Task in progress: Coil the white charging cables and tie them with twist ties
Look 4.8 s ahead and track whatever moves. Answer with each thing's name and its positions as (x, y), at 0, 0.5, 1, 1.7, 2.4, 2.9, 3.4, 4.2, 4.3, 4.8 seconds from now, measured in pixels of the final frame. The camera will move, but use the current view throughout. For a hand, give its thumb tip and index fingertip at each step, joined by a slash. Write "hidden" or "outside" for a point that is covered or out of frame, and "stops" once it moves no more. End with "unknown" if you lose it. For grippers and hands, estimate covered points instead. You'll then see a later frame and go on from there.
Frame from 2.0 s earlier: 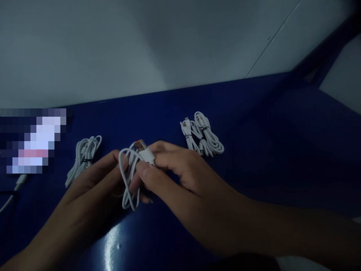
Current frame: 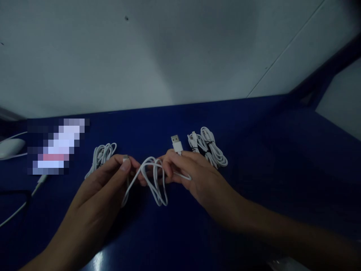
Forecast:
white USB charging cable: (156, 177) (157, 175) (156, 187) (149, 194) (151, 185) (152, 184) (154, 186) stops
left hand: (137, 164)/(142, 166) (145, 169)/(152, 169) (142, 175)/(143, 192) (157, 191)/(156, 193) (145, 172)/(154, 176) (140, 171)/(153, 162) (141, 174)/(156, 164) (148, 177)/(155, 165) (149, 177)/(156, 164) (143, 174)/(153, 163)
right hand: (164, 149)/(171, 180) (157, 156)/(158, 192) (158, 178)/(172, 226) (142, 202)/(162, 256) (150, 172)/(158, 215) (157, 165)/(165, 211) (158, 171)/(166, 214) (160, 167)/(166, 215) stops

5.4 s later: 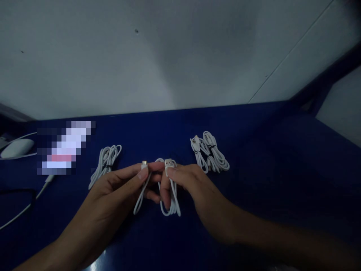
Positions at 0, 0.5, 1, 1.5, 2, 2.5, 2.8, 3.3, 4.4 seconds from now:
left hand: (150, 170)/(163, 170) (147, 165)/(158, 191) (149, 167)/(159, 192) (151, 171)/(162, 182) (152, 174)/(162, 178) (153, 174)/(163, 175) (153, 175)/(162, 183) (154, 175)/(160, 186) (155, 175)/(158, 193)
right hand: (164, 163)/(173, 215) (159, 168)/(175, 217) (157, 174)/(169, 217) (155, 176)/(172, 217) (154, 178)/(170, 218) (153, 177)/(168, 217) (155, 176)/(166, 219) stops

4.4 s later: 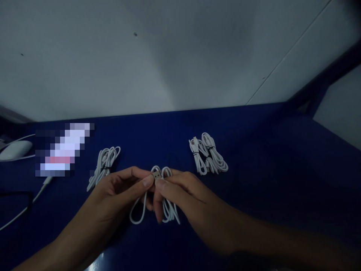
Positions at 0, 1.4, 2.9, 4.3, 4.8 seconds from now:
left hand: (153, 177)/(156, 195) (157, 180)/(160, 182) (157, 178)/(156, 190) (155, 177)/(152, 187) (157, 173)/(154, 184)
right hand: (153, 177)/(163, 223) (141, 197)/(165, 224) (141, 218)/(170, 227) (144, 220)/(159, 228) (142, 222)/(156, 229)

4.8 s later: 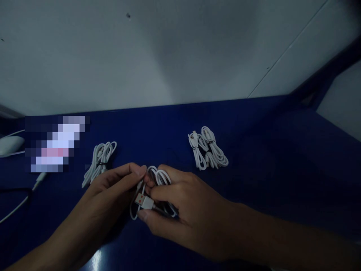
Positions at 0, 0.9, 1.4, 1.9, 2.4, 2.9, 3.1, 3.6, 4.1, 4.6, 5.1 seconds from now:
white USB charging cable: (151, 193) (151, 193) (151, 194) (152, 194) (153, 194) (154, 197) stops
left hand: (153, 169)/(150, 180) (151, 168)/(150, 181) (153, 172)/(148, 186) (152, 172)/(147, 188) (153, 171)/(148, 187) (154, 172)/(148, 188) (156, 174)/(147, 189) (158, 174)/(150, 191) stops
right hand: (136, 221)/(152, 227) (139, 220)/(153, 226) (139, 224)/(149, 221) (141, 225)/(153, 224) (142, 224)/(149, 219) (149, 222)/(149, 210) (150, 222)/(151, 211) (146, 223)/(146, 212) stops

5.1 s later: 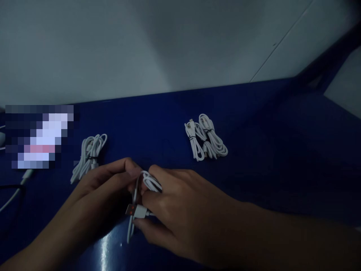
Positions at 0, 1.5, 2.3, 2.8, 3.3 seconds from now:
left hand: (146, 169)/(141, 186) (142, 169)/(141, 184) (144, 155)/(150, 170) (145, 178)/(144, 188) (149, 177)/(148, 189)
right hand: (136, 222)/(139, 210) (142, 219)/(141, 205) (145, 217)/(146, 206) (150, 216)/(155, 216) (153, 212)/(158, 215)

